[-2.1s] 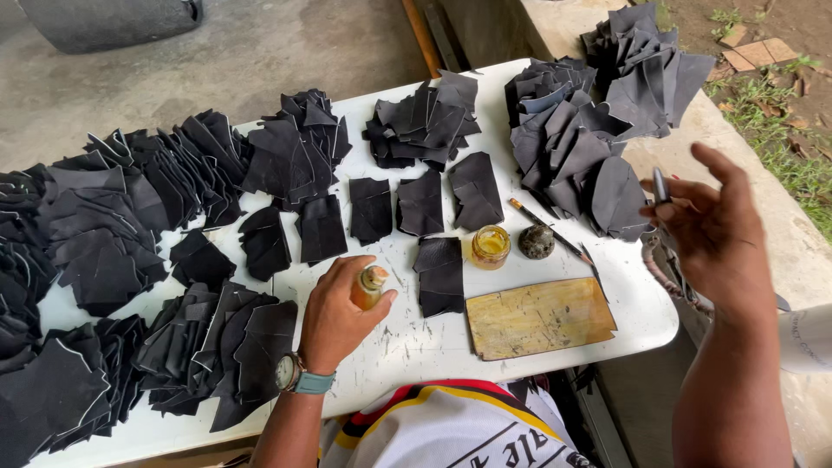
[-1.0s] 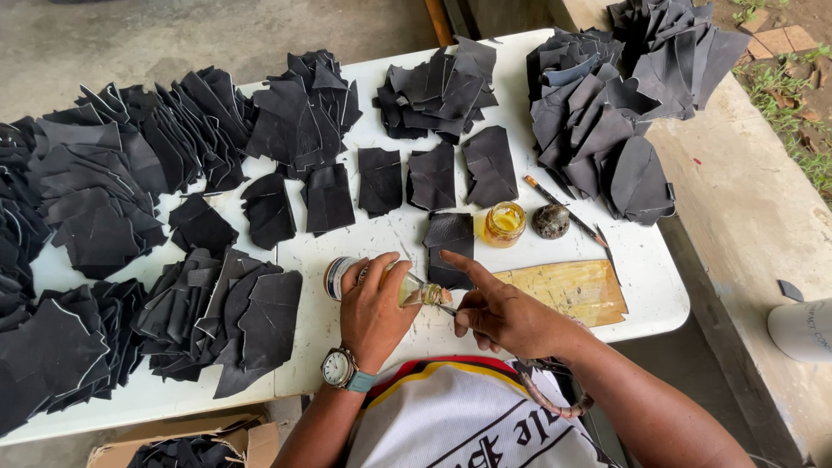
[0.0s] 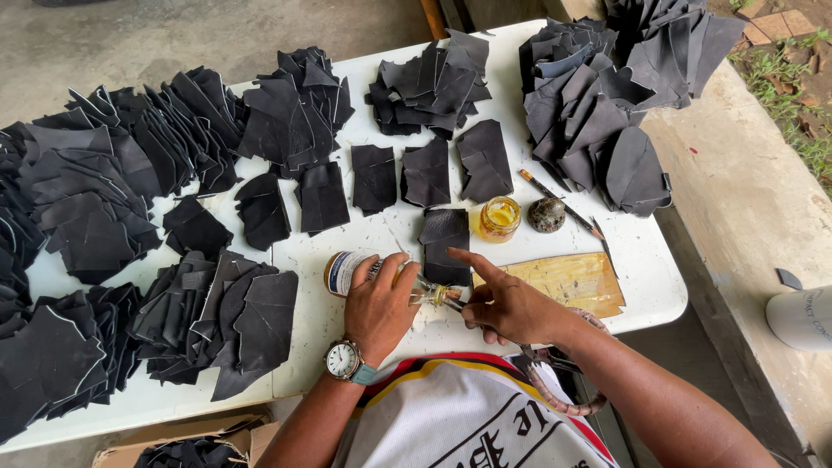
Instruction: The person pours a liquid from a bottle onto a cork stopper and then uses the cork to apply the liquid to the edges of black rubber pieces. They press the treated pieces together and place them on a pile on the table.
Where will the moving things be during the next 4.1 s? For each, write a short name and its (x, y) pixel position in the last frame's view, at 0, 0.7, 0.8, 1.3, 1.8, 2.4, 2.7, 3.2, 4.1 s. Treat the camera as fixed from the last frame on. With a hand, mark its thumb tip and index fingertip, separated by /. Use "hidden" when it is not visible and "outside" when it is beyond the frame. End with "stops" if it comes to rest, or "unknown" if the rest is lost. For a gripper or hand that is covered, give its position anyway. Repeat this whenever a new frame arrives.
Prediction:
glass bottle of amber glue: (377, 279) (374, 282) (374, 281) (379, 279) (399, 276) (389, 273) (385, 269) (382, 268) (400, 270)
large scissors with wrapped handles: (520, 344) (514, 353) (514, 352) (504, 344) (497, 328) (541, 328) (545, 326) (535, 344) (533, 336)
small cork stopper: (451, 295) (450, 294) (450, 292) (449, 272) (448, 265) (457, 278) (462, 288) (465, 285) (460, 259)
left hand: (421, 299)/(416, 264) (419, 302)/(423, 268) (420, 298)/(423, 267) (422, 286)/(417, 257) (432, 283)/(422, 252) (428, 290)/(429, 259) (427, 296)/(435, 263) (426, 283)/(436, 262) (434, 277)/(435, 249)
right hand: (466, 316)/(451, 251) (459, 311)/(457, 251) (458, 309)/(456, 249) (455, 296)/(461, 237) (455, 284)/(460, 221) (485, 308)/(452, 235) (480, 309)/(456, 240) (471, 304)/(463, 242) (474, 285)/(470, 219)

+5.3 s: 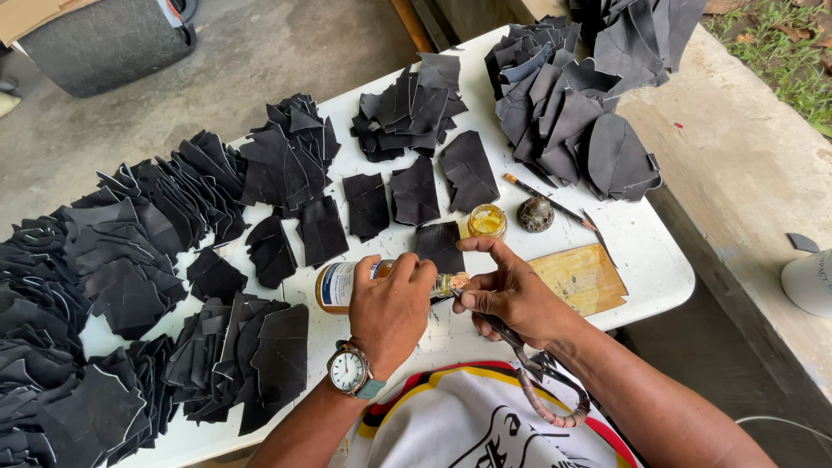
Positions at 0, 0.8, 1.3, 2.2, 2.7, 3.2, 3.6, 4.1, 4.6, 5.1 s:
glass bottle of amber glue: (373, 285) (381, 289) (380, 289) (391, 299) (388, 288) (414, 287) (411, 287) (407, 285) (409, 294) (417, 295)
large scissors with wrapped handles: (520, 354) (521, 348) (516, 346) (711, 189) (683, 161) stops
small cork stopper: (458, 281) (448, 278) (451, 281) (401, 283) (388, 257) (423, 270) (426, 266) (420, 263) hidden hidden
left hand: (423, 284)/(427, 272) (422, 295)/(422, 268) (426, 295)/(428, 273) (411, 304)/(401, 283) (411, 291)/(402, 265) (433, 302)/(425, 272) (427, 301)/(420, 272) (425, 301)/(416, 273) (427, 301)/(418, 281) (432, 301)/(427, 281)
right hand: (462, 296)/(459, 250) (459, 299)/(450, 243) (458, 300)/(454, 240) (645, 133)/(663, 79) (686, 81)/(693, 55) (445, 308)/(379, 259) (435, 280)/(398, 238) (428, 270)/(399, 225) (425, 291)/(408, 250) (440, 289)/(436, 244)

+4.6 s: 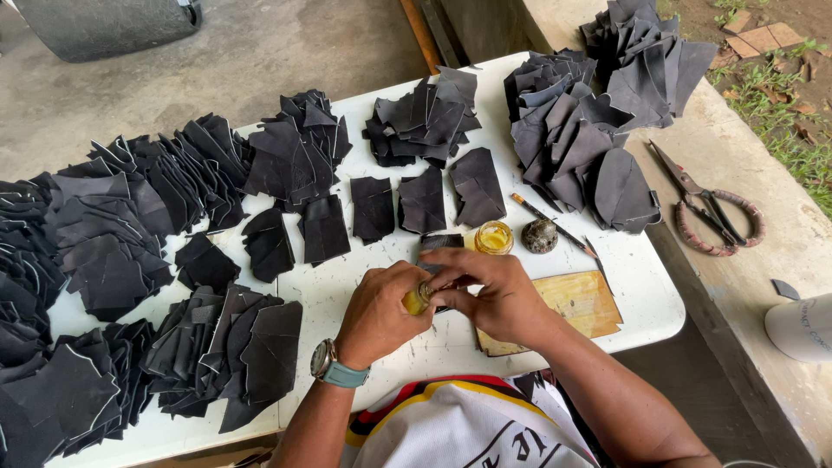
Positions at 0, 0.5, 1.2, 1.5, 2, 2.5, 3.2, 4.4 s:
glass bottle of amber glue: (416, 300) (425, 302) (409, 292) (385, 280) (375, 283) stops
small cork stopper: hidden hidden (519, 354) (464, 283) (460, 288) (467, 284) (470, 298) (529, 265)
left hand: (433, 309)/(427, 288) (439, 310)/(436, 289) (419, 295)/(419, 276) (417, 291)/(393, 248) (408, 306)/(387, 275) (460, 288)/(461, 273) (462, 283)/(460, 271) (325, 446)/(338, 436)
right hand: (436, 299)/(425, 256) (451, 299)/(452, 253) (520, 367)/(518, 306) (499, 284)/(486, 243) (478, 308)/(482, 240) (472, 320)/(491, 239) (474, 316)/(496, 239) (540, 267)/(556, 204)

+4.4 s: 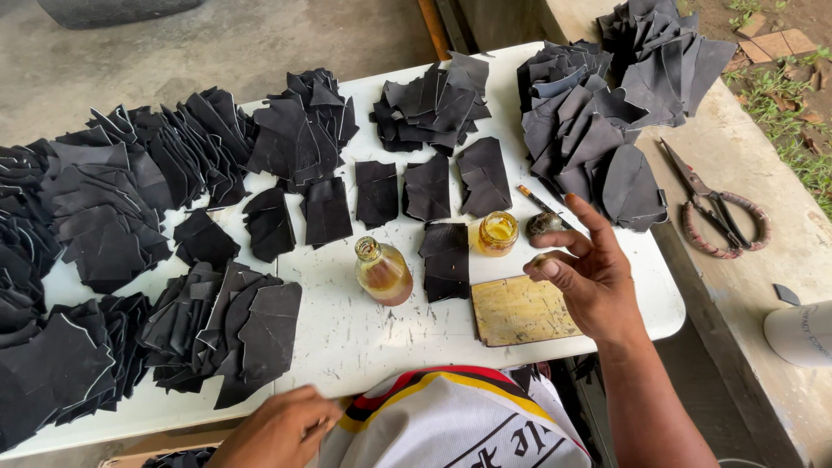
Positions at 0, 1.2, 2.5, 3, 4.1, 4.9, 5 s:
glass bottle of amber glue: (382, 272) (382, 272) (375, 273) (379, 256) (388, 239) (383, 252) (386, 252)
large scissors with wrapped handles: (710, 202) (710, 202) (706, 212) (660, 261) (476, 369) (495, 381) (487, 377)
small cork stopper: (539, 263) hidden (587, 275) stops
left hand: (321, 433)/(334, 423) (376, 306)/(328, 245) (398, 299)/(374, 255) (393, 271)/(367, 224) (384, 246)/(398, 217) (378, 262)/(393, 225) (382, 264)/(395, 225)
right hand: (549, 266)/(569, 203) (537, 268)/(548, 238) (675, 191)/(689, 148) (695, 249)/(725, 170) (430, 302)/(434, 255) (439, 315)/(427, 272) (440, 315)/(431, 268)

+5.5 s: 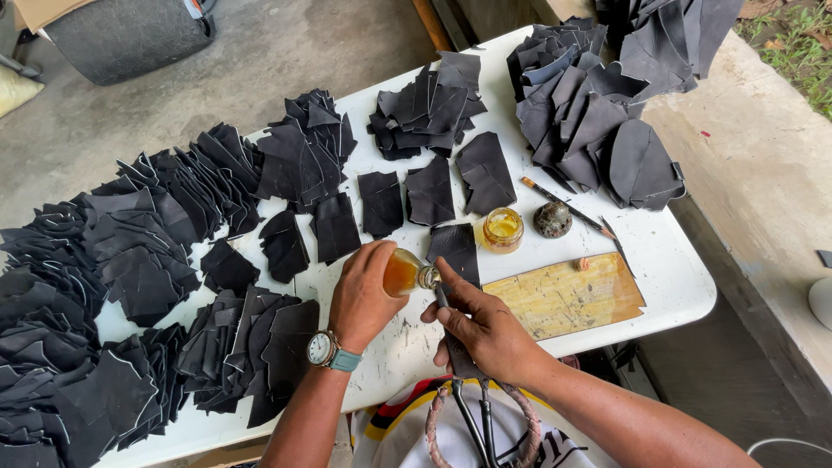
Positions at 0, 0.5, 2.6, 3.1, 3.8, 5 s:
large scissors with wrapped handles: (471, 380) (530, 347) (711, 186) (702, 182) stops
left hand: (404, 291)/(392, 242) (429, 298)/(388, 255) (349, 423)/(344, 415) (477, 313)/(495, 274) (463, 338)/(472, 307) (542, 222)/(538, 208)
right hand: (442, 313)/(442, 260) (500, 297)/(488, 231) (745, 134)/(802, 97) (513, 352)/(509, 273) (661, 317)/(629, 258) (695, 287)/(688, 235)

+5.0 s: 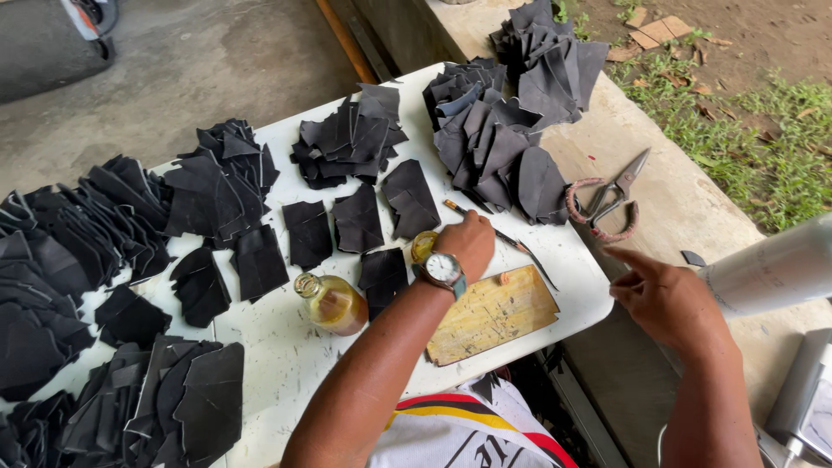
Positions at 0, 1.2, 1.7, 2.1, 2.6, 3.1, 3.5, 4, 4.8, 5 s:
glass bottle of amber glue: (333, 303) (333, 303) (323, 277) (333, 232) (356, 223) (356, 219) (357, 216) stops
small cork stopper: (503, 278) hidden hidden hidden hidden (503, 260) stops
left hand: (480, 236)/(476, 223) (357, 327)/(269, 273) (332, 297)/(322, 247) (354, 239)/(372, 209) (372, 238)/(393, 207) (371, 237)/(394, 207) (376, 233)/(398, 203) stops
right hand: (614, 290)/(605, 244) (432, 288)/(448, 206) (437, 284)/(436, 222) (473, 257)/(479, 208) (515, 282)/(504, 246) (515, 262)/(512, 230) (513, 264)/(510, 230) stops

